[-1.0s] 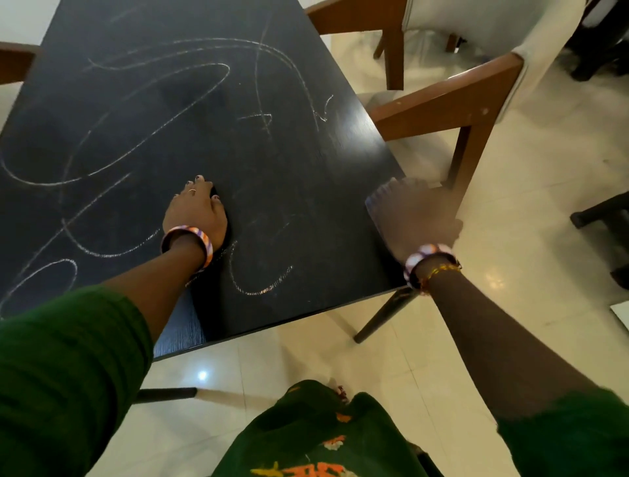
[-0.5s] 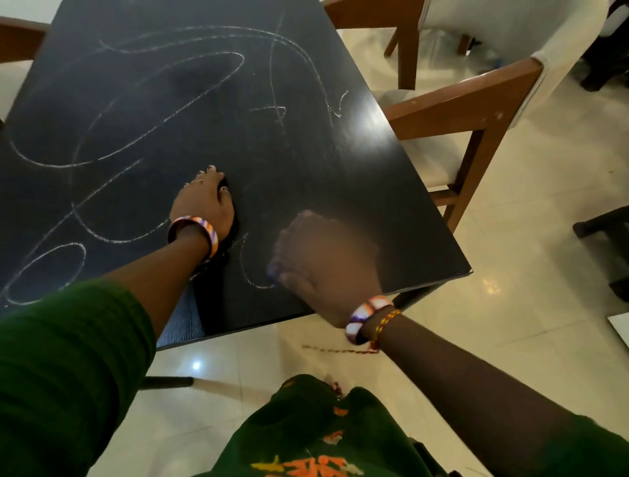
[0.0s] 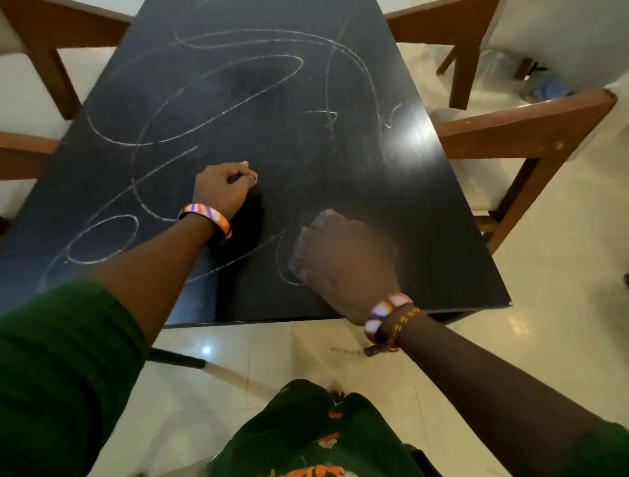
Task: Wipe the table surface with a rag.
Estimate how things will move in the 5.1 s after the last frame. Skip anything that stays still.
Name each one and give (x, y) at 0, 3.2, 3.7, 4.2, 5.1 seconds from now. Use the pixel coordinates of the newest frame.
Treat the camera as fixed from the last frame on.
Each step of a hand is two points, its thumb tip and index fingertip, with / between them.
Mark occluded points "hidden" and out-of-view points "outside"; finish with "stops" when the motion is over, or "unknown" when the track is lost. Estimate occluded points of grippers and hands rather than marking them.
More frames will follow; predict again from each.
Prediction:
checkered cloth rag: (318, 244) hidden (441, 282) (401, 193) (345, 160)

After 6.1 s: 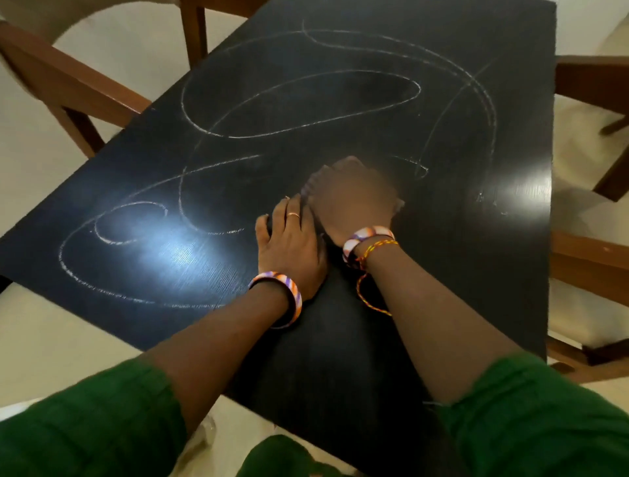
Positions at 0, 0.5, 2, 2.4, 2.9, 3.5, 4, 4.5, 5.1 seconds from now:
checkered cloth rag: (336, 179) (460, 181) (518, 176) (479, 161) (467, 133) (471, 134) (528, 155) (503, 152) (484, 129)
left hand: (318, 233)/(303, 201) (341, 181)/(335, 155) (396, 145)/(396, 126) (397, 145)/(398, 125) (395, 145)/(396, 125) (396, 145)/(398, 124) (397, 145)/(397, 125) (399, 143)/(400, 122) (400, 142)/(402, 120)
right hand: (314, 198)/(328, 167) (425, 173)/(456, 159) (506, 166)/(539, 154) (459, 168)/(481, 146) (454, 146)/(468, 125) (466, 133)/(485, 113) (519, 148)/(552, 138) (482, 146)/(520, 129) (471, 126)/(490, 106)

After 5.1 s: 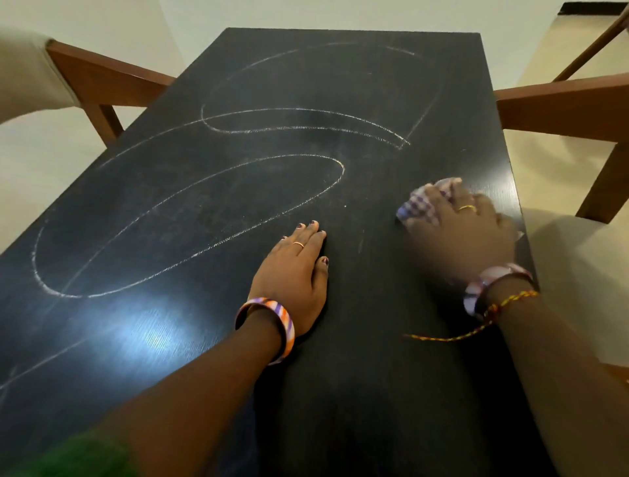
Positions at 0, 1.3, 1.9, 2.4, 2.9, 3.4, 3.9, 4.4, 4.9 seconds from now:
checkered cloth rag: (432, 204) (382, 143) (362, 165) (330, 187) (326, 197) (345, 163) (325, 162) (260, 204) (212, 256)
left hand: (323, 252)/(323, 219) (297, 239)/(284, 209) (296, 242)/(284, 212) (220, 282)/(233, 261) (213, 294)/(216, 288) (213, 278)/(219, 269) (212, 276)/(218, 269) (171, 295)/(185, 289) outside
right hand: (415, 205)/(434, 173) (368, 158)/(375, 140) (339, 169)/(356, 144) (296, 196)/(317, 167) (301, 203)/(327, 175) (312, 162)/(337, 145) (303, 167)/(329, 142) (238, 210)/(253, 177) (189, 275)/(211, 233)

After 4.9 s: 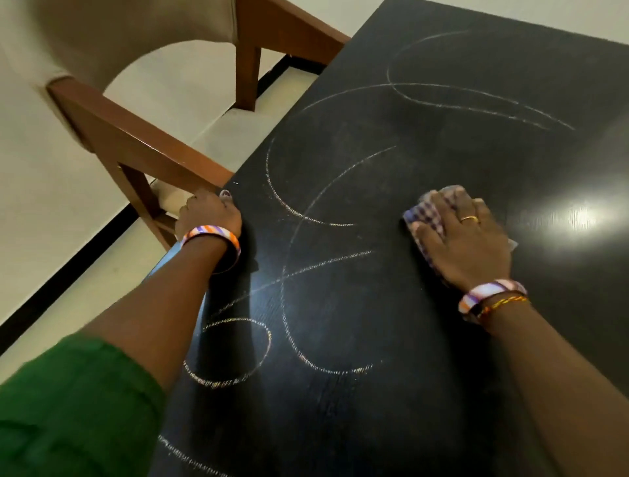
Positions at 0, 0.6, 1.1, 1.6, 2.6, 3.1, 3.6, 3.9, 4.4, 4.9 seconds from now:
checkered cloth rag: (436, 213) (423, 156) (394, 158) (292, 150) (320, 104) (300, 103) (297, 117) (326, 125) (295, 152) (249, 197)
left hand: (221, 189)/(204, 201) (221, 176)/(222, 212) (222, 178)/(227, 219) (219, 179)/(225, 218) (242, 173)/(215, 189) (242, 171)/(222, 187) (237, 172)/(216, 181) (233, 179)/(213, 182) (202, 201)/(211, 206) (172, 242)/(177, 243)
right hand: (415, 226)/(430, 193) (404, 159)/(424, 138) (375, 160)/(392, 139) (275, 160)/(286, 131) (302, 103)/(307, 92) (298, 100)/(304, 87) (289, 118)/(298, 108) (310, 128)/(321, 106) (280, 162)/(286, 136) (238, 203)/(241, 170)

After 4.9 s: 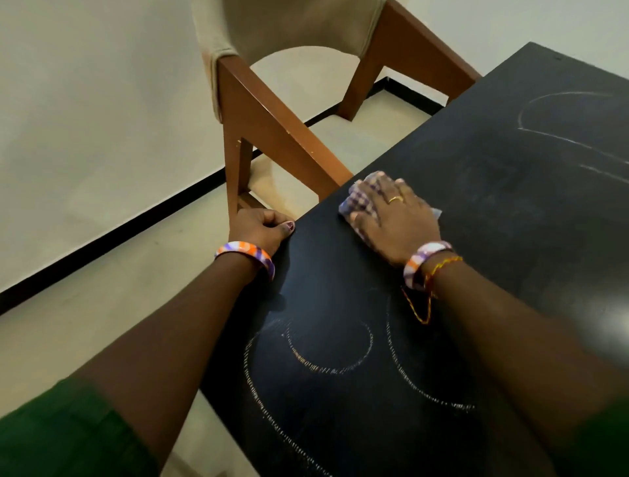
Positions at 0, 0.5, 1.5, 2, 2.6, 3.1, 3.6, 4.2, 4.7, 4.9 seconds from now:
checkered cloth rag: (369, 200) (381, 198) (323, 220) (200, 308) (272, 437) outside outside outside outside outside
left hand: (291, 220)/(291, 223) (288, 219)/(290, 221) (178, 273)/(181, 312) (153, 321)/(189, 321) (238, 379)/(256, 390) (266, 411)/(288, 409) (249, 417)/(269, 410) (323, 462)/(286, 408) (324, 468)/(293, 410) (324, 471)/(295, 413)
right hand: (359, 202)/(366, 173) (364, 207)/(376, 177) (304, 233)/(313, 197) (181, 349)/(182, 294) outside/(262, 410) outside outside outside outside/(460, 467) outside

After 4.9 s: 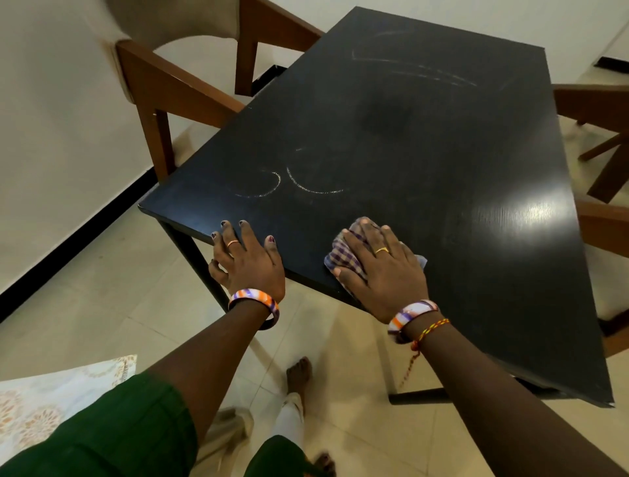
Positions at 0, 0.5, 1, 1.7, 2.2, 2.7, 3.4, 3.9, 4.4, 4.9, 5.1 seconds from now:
checkered cloth rag: (356, 250) (329, 248) (311, 181) (273, 154) (322, 156) (347, 153) (274, 123) (511, 155) (428, 123) (541, 119) (545, 161)
left hand: (266, 238)/(243, 223) (266, 238)/(242, 222) (229, 211)/(226, 208) (191, 188)/(183, 180) (187, 193)/(183, 179) (192, 191)/(184, 181) (239, 168)/(228, 148) (354, 141)/(348, 121) (401, 131)/(397, 114) (492, 145)/(484, 126) (497, 145)/(490, 127)
right hand: (338, 264)/(348, 226) (311, 267)/(318, 227) (294, 195)/(305, 166) (253, 173)/(258, 147) (306, 165)/(318, 142) (339, 159)/(354, 143) (259, 130)/(268, 113) (494, 151)/(520, 149) (413, 128)/(425, 113) (533, 117)/(550, 112) (537, 150)/(559, 143)

